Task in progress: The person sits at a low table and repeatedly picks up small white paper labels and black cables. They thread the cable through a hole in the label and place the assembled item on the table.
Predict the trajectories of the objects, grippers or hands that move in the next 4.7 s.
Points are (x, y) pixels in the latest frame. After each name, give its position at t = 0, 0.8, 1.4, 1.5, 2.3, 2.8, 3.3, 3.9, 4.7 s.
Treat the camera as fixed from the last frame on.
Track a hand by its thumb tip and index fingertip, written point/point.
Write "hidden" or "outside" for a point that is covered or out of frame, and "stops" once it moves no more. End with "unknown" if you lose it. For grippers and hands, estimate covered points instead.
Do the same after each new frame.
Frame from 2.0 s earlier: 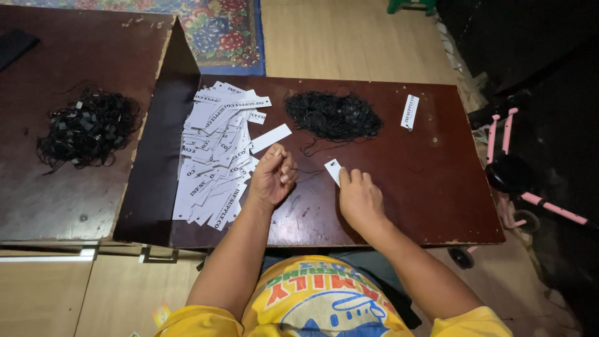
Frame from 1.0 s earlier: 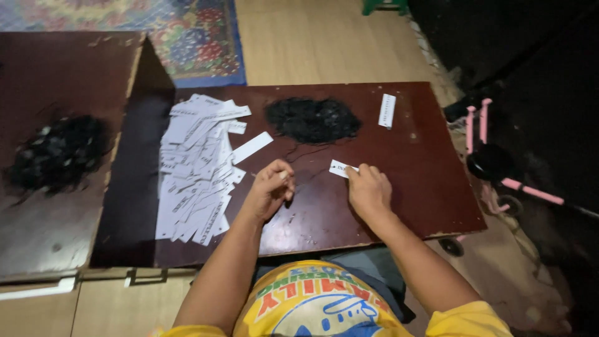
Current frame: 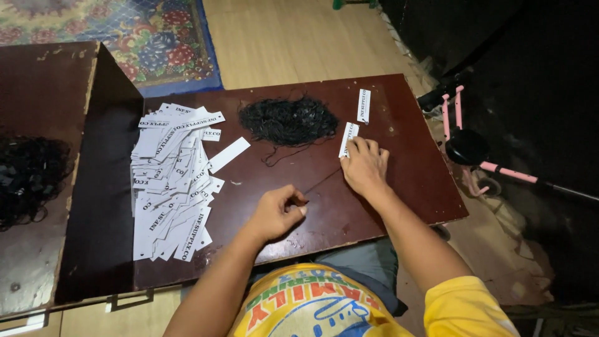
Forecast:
white paper label: (348, 139) (351, 121) (354, 115) stops
thin black string: (323, 180) (324, 166) (333, 159) (333, 159) (333, 160) (334, 159) (333, 153) hidden hidden
left hand: (305, 211)/(303, 202) (305, 211)/(302, 200) (305, 209)/(302, 200) (304, 208)/(301, 199) (304, 209)/(302, 200) (302, 208)/(301, 199) (273, 177)/(270, 174) (262, 173)/(257, 164) (262, 166)/(258, 152)
right hand: (342, 158)/(348, 144) (347, 138)/(352, 123) (354, 132)/(356, 122) (354, 131)/(359, 123) (355, 131)/(363, 125) (357, 128)/(365, 121) (346, 131)/(349, 122) (320, 150)/(318, 142) (296, 163)/(291, 158)

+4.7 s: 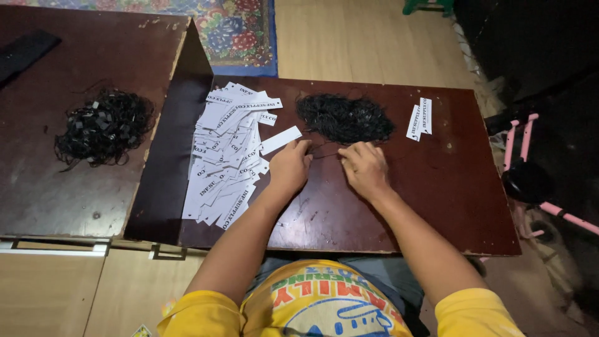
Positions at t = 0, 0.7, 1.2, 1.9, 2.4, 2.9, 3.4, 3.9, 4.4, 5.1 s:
thin black string: (324, 155) (310, 152) (310, 153) (310, 150) (318, 149) (320, 152) (330, 151) (335, 159) (331, 167) (330, 169)
left hand: (310, 157)/(309, 143) (304, 155)/(304, 147) (306, 156)/(298, 157) (308, 152)/(303, 154) (308, 152)/(303, 154) (296, 146)/(292, 147) (296, 146)/(294, 144) (312, 152)/(309, 149) (334, 169)/(330, 152) (328, 169)/(331, 158)
right hand: (344, 161)/(340, 154) (317, 152)/(319, 151) (314, 156)/(315, 150) (313, 159)/(308, 143) (330, 147)/(329, 146) (342, 153)/(340, 153) (366, 150)/(364, 147) (371, 155)/(366, 152) (333, 172)/(329, 162) (334, 171)/(332, 163)

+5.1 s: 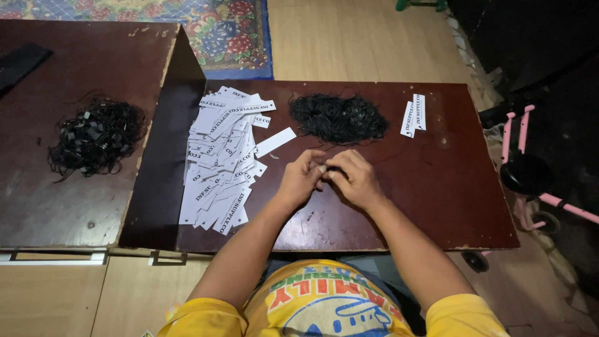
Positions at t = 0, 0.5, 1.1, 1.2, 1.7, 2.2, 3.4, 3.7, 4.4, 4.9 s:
white paper label: hidden hidden hidden hidden hidden hidden (229, 131) (250, 133) (296, 148) (321, 156)
left hand: (323, 168)/(326, 157) (329, 173)/(330, 153) (236, 139)/(228, 134) (233, 143)/(226, 140) (238, 147)/(228, 143) (229, 139)/(216, 138) (224, 152)/(211, 132) (251, 152)/(246, 143) (292, 159)/(292, 151) (317, 169)/(315, 147)
right hand: (329, 170)/(327, 162) (331, 171)/(331, 175) (335, 163)/(335, 166) (335, 163)/(334, 167) (335, 163)/(334, 166) (337, 162)/(335, 166) (334, 162)/(333, 165) (334, 163)/(333, 166) (334, 163)/(333, 165) (340, 157)/(339, 159)

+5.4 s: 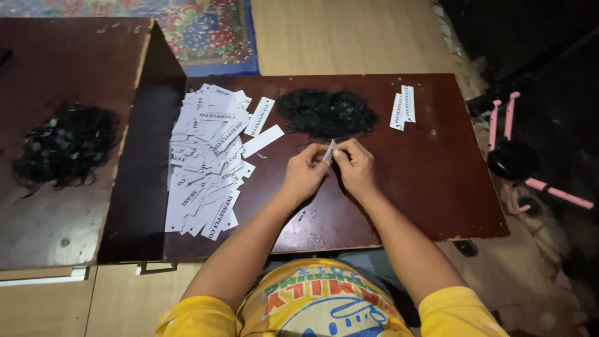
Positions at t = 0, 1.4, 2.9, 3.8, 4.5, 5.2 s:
white paper label: (328, 154) (327, 174) (329, 140) (337, 141) (327, 151) (372, 125)
thin black string: (333, 157) (329, 159) (318, 163) (320, 165) (317, 180) (358, 165)
left hand: (327, 163)/(331, 149) (324, 161)/(327, 150) (300, 149)/(301, 150) (286, 144)/(294, 134) (312, 159)/(312, 158) (336, 188)/(343, 172)
right hand: (336, 150)/(335, 151) (331, 155)/(331, 155) (339, 157)/(342, 157) (356, 149)/(357, 141) (323, 177)/(315, 156) (372, 140)/(379, 127)

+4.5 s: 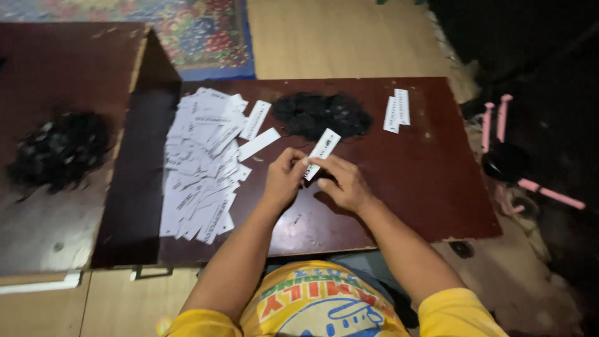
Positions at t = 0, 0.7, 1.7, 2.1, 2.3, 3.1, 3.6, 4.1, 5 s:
white paper label: (321, 154) (366, 127) (424, 115) (420, 112) (414, 113) stops
thin black string: (312, 183) (352, 167) hidden hidden hidden hidden hidden hidden hidden
left hand: (307, 161)/(306, 161) (331, 190)/(337, 174) (322, 177)/(326, 167) (327, 181)/(328, 172) (327, 181)/(328, 172) (273, 157)/(266, 148) (271, 160)/(258, 147) (302, 178)/(291, 151) (295, 177)/(285, 158)
right hand: (317, 179)/(310, 158) (366, 143)/(373, 130) (425, 124)/(433, 118) (421, 122)/(426, 115) (423, 124)/(421, 115) (413, 125)/(415, 112) (362, 138)/(360, 131) (361, 144)/(355, 142) (370, 146)/(361, 145)

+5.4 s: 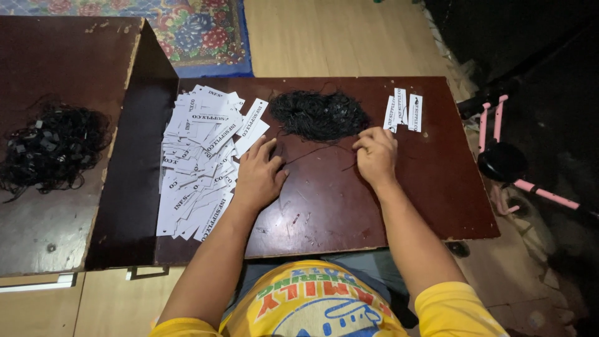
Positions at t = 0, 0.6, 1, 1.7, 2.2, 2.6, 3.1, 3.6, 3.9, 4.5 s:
thin black string: (318, 149) (318, 149) (318, 149) (323, 152) (316, 160) (310, 166) (313, 177) (308, 160) (299, 161) (295, 160)
left hand: (288, 171)/(280, 164) (278, 167)/(273, 166) (289, 172)/(287, 161) (300, 184)/(296, 175) (303, 184)/(299, 161) (302, 183)/(296, 160) (316, 183)/(307, 146) (273, 154)/(267, 157) (262, 151)/(253, 156) (291, 168)/(285, 159)
right hand: (365, 148)/(356, 149) (363, 148)/(358, 144) (347, 152)/(343, 149) (351, 145)/(356, 147) (333, 153)/(330, 149) (324, 159)/(329, 159) (315, 170)/(323, 169) (346, 142)/(353, 150) (334, 151)/(343, 157) (310, 169)/(313, 168)

